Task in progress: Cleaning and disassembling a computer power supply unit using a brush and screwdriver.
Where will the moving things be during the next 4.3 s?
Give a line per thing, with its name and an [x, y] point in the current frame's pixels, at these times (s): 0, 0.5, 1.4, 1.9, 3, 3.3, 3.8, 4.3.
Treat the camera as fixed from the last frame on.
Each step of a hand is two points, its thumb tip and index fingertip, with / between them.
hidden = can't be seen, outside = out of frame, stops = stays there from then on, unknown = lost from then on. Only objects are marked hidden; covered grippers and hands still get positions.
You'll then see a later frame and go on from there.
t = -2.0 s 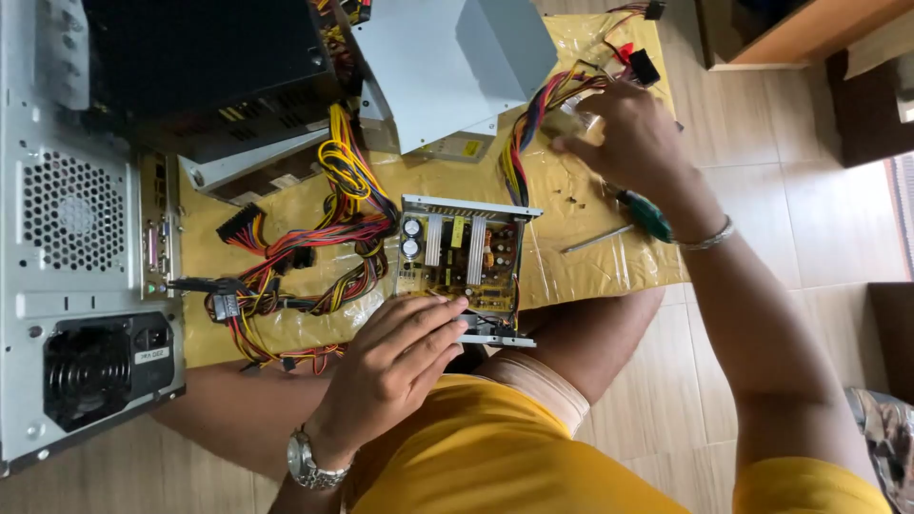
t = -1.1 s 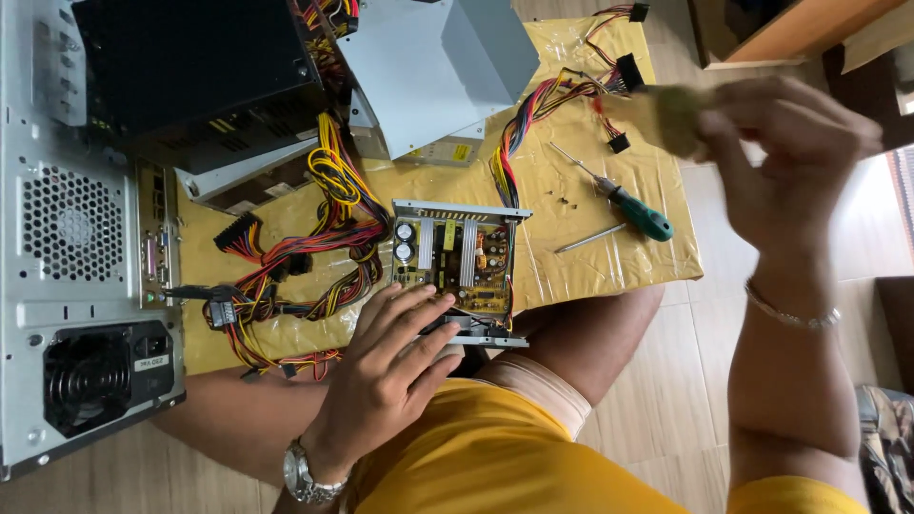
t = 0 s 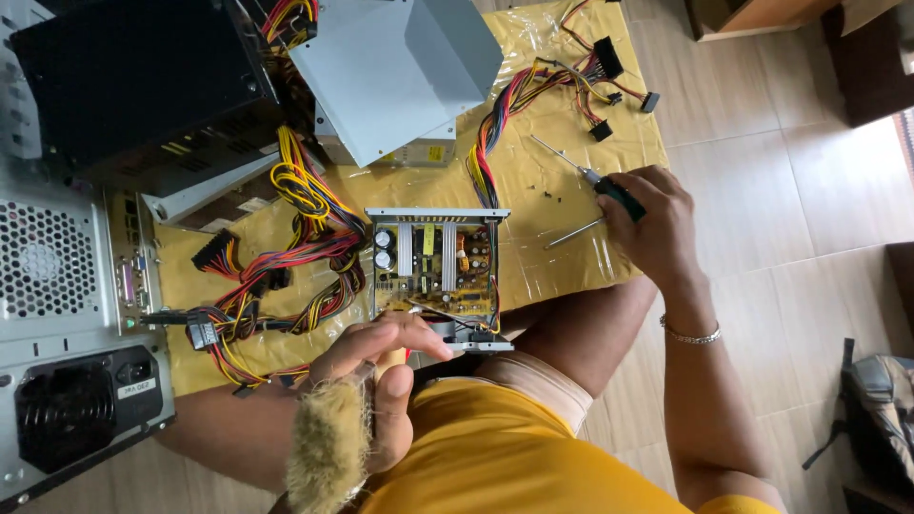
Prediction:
wooden paintbrush with red handle tip: [357, 407] [353, 403] [461, 380] [575, 278] [540, 286] [527, 297] [531, 287] [515, 300]
left hand: [403, 374]/[388, 330] [379, 422]/[373, 345] [501, 392]/[499, 318] [470, 375]/[425, 294] [450, 353]/[435, 319] [448, 349]/[433, 316] [446, 346]/[427, 309] [442, 350]/[426, 311]
right hand: [605, 199]/[610, 178] [620, 193]/[619, 174] [552, 383]/[520, 356] [593, 278]/[600, 262] [516, 274]/[526, 274] [505, 291]/[520, 304] [507, 281]/[517, 291] [491, 294]/[500, 305]

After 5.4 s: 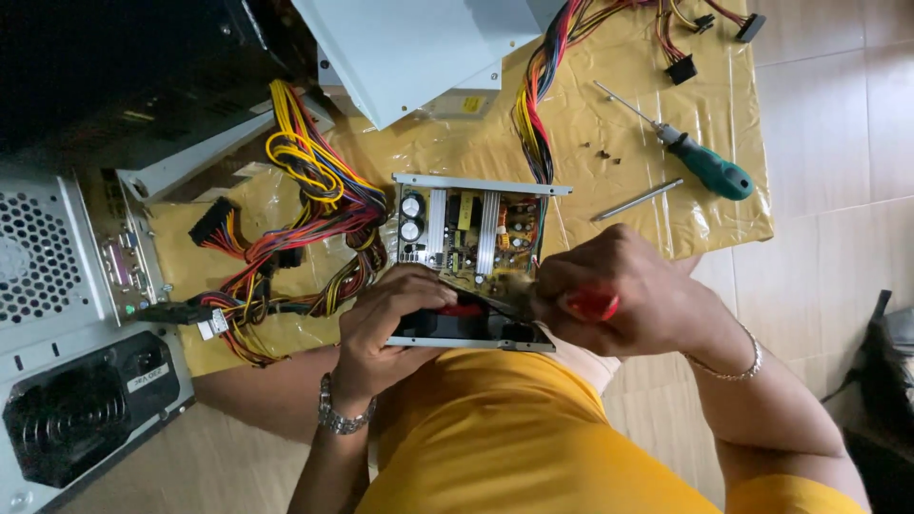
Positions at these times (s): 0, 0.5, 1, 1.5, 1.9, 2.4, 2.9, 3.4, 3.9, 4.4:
wooden paintbrush with red handle tip: [560, 303] [602, 302] [619, 266] [616, 264] [582, 249] [566, 261] [563, 298] [574, 287] [552, 310] [614, 283]
left hand: [462, 329]/[450, 300] [463, 333]/[452, 303] [466, 333]/[455, 309] [463, 332]/[454, 308] [466, 334]/[455, 309] [465, 331]/[455, 306] [465, 332]/[455, 306] [465, 333]/[449, 309] [462, 336]/[449, 310] [466, 335]/[431, 292]
right hand: [537, 313]/[551, 310] [573, 312]/[600, 328] [594, 248]/[597, 265] [612, 276]/[608, 257] [556, 243]/[564, 250] [540, 245]/[564, 260] [526, 298]/[548, 303] [548, 300]/[562, 302] [519, 312]/[550, 321] [587, 282]/[564, 272]

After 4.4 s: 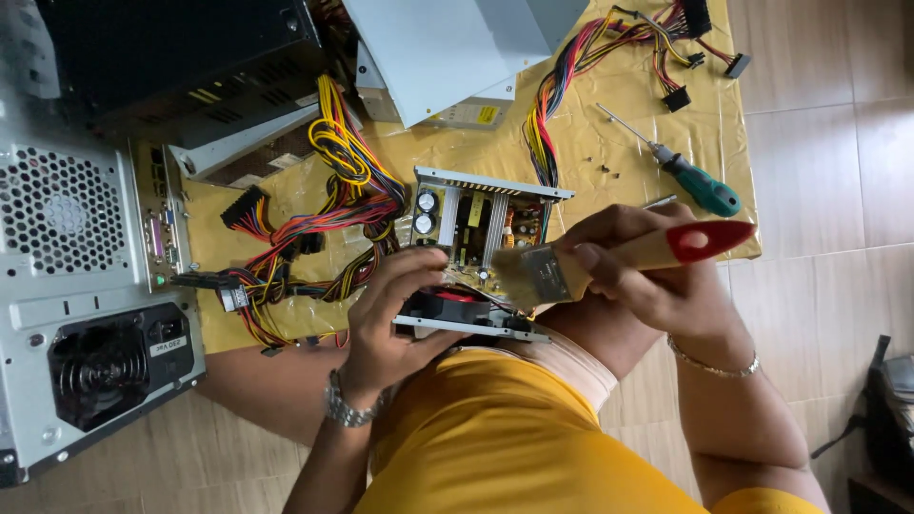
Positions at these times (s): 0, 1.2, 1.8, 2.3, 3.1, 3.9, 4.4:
wooden paintbrush with red handle tip: [607, 261] [597, 279] [589, 305] [587, 266] [552, 318] [583, 323] [570, 325]
open power supply unit with red fan and cables: [478, 256] [497, 282] [484, 278] [488, 281] stops
left hand: [474, 321]/[444, 276] [498, 341]/[497, 321] [468, 342]/[477, 330] [484, 348]/[492, 312] [460, 327]/[429, 263] [445, 338]/[444, 290] [439, 330]/[445, 300]
right hand: [583, 259]/[564, 254] [561, 270]/[564, 250] [552, 324]/[543, 306] [564, 283]/[557, 260] [517, 341]/[499, 317] [550, 342]/[535, 314] [550, 346]/[537, 319]

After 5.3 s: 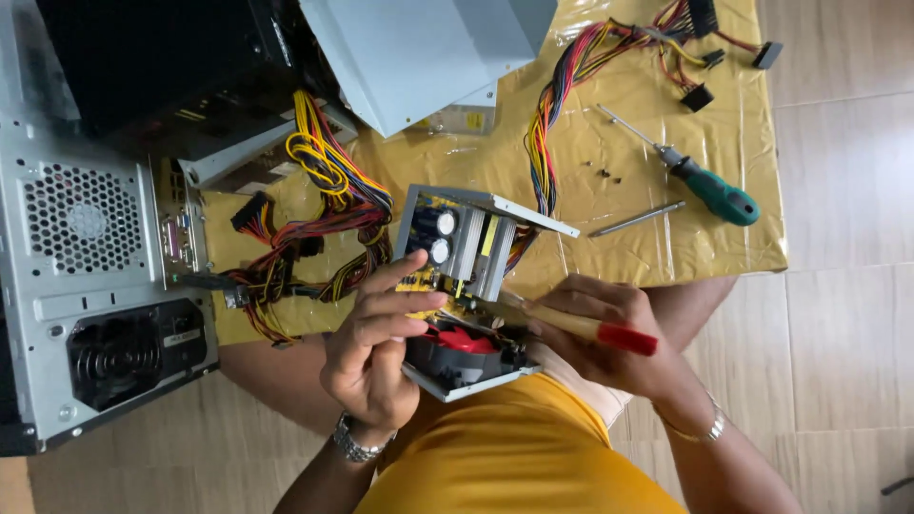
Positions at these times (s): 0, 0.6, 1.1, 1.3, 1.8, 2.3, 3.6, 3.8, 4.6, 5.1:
wooden paintbrush with red handle tip: [564, 321] [579, 352] [674, 323] [691, 333] [639, 306] [608, 310] [635, 264] [639, 289] [593, 314] [599, 319]
open power supply unit with red fan and cables: [464, 288] [480, 300] [534, 310] [528, 312] [506, 308] [492, 302] [476, 296] [476, 297] [479, 310] [476, 306]
left hand: [408, 332]/[422, 333] [445, 349]/[428, 291] [509, 358]/[455, 249] [506, 356]/[455, 256] [476, 356]/[432, 255] [460, 366]/[422, 256] [431, 353]/[405, 256] [432, 351]/[401, 253] [441, 364]/[403, 267] [436, 367]/[399, 270]
right hand: [535, 334]/[528, 316] [530, 339]/[533, 324] [588, 316]/[582, 265] [626, 323]/[615, 267] [590, 312]/[568, 272] [557, 320]/[548, 293] [601, 252]/[595, 229] [610, 303]/[588, 263] [541, 315]/[528, 284] [536, 324]/[534, 288]

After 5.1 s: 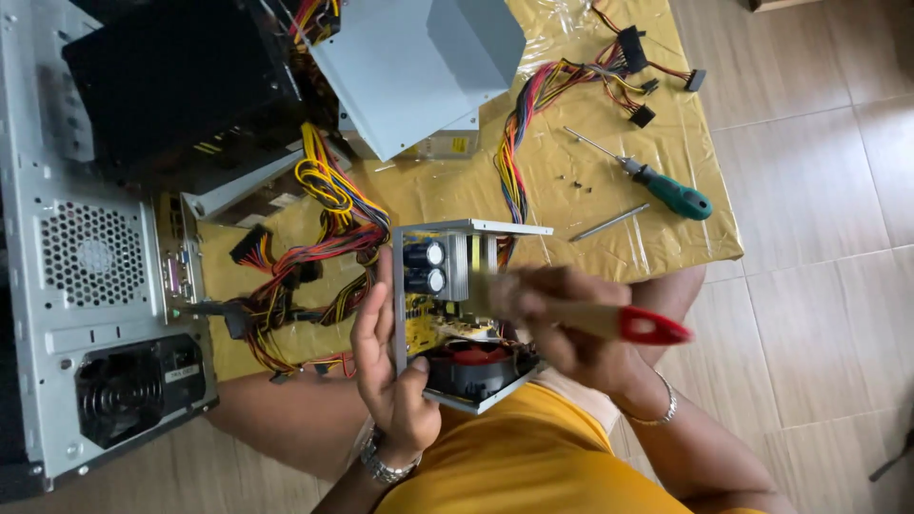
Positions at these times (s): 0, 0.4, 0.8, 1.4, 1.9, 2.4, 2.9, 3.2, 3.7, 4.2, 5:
wooden paintbrush with red handle tip: [568, 313] [552, 332] [603, 331] [579, 297] [601, 309] [576, 324] [533, 351] [535, 354] [551, 335] [549, 306] [541, 312]
open power supply unit with red fan and cables: [460, 311] [470, 320] [481, 326] [495, 332] [491, 333] [466, 325] [444, 324] [447, 323] [449, 314] [449, 309] [445, 305]
left hand: [428, 372]/[389, 282] [441, 379]/[406, 289] [454, 365]/[418, 295] [474, 378]/[449, 302] [470, 380]/[438, 296] [449, 373]/[410, 293] [413, 371]/[368, 302] [420, 367]/[366, 309] [405, 346]/[361, 295] [394, 340]/[380, 300] [390, 329]/[384, 302]
right hand: [515, 323]/[510, 291] [516, 344]/[507, 321] [564, 348]/[545, 309] [518, 292]/[518, 258] [543, 331]/[547, 265] [518, 335]/[522, 315] [496, 364]/[482, 340] [508, 370]/[495, 344] [530, 335]/[512, 330] [521, 319]/[518, 305] [516, 329]/[520, 318]

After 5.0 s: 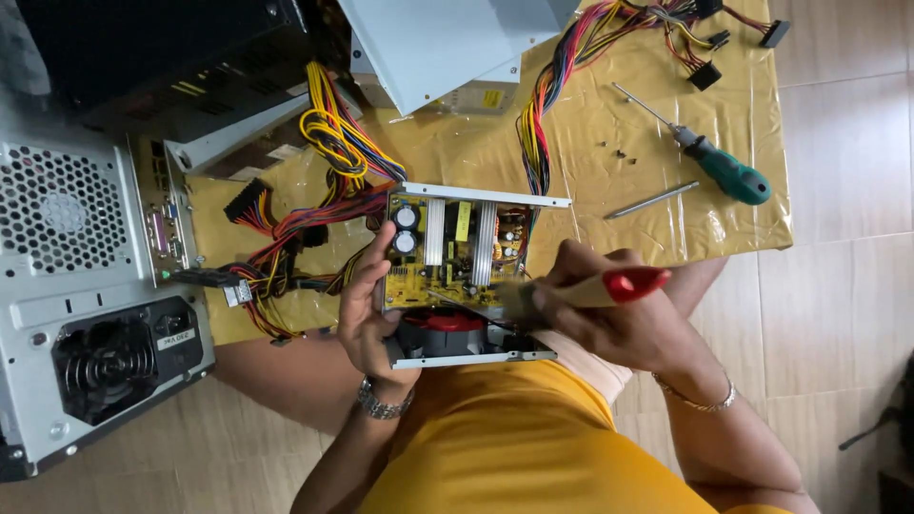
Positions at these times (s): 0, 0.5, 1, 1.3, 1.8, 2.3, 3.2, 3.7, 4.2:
wooden paintbrush with red handle tip: [571, 293] [575, 285] [579, 267] [592, 261] [624, 268] [630, 341] [693, 345] [637, 357] [682, 309]
open power supply unit with red fan and cables: [461, 274] [464, 273] [464, 275] [462, 277] [462, 274] [488, 278] [533, 228] [535, 227] [540, 206]
left hand: [400, 297]/[394, 268] [397, 297]/[396, 267] [397, 302]/[380, 265] [399, 303]/[382, 267] [403, 301]/[396, 266] [438, 328]/[461, 294] [488, 282]/[504, 216] [490, 277]/[517, 219] [478, 239]/[496, 187]
right hand: [543, 310]/[547, 296] [529, 296]/[542, 274] [544, 283]/[546, 276] [543, 254]/[553, 258] [592, 279]/[589, 250] [648, 352]/[627, 312] [662, 307]/[681, 278] [619, 280]/[636, 232] [675, 204]/[678, 205]

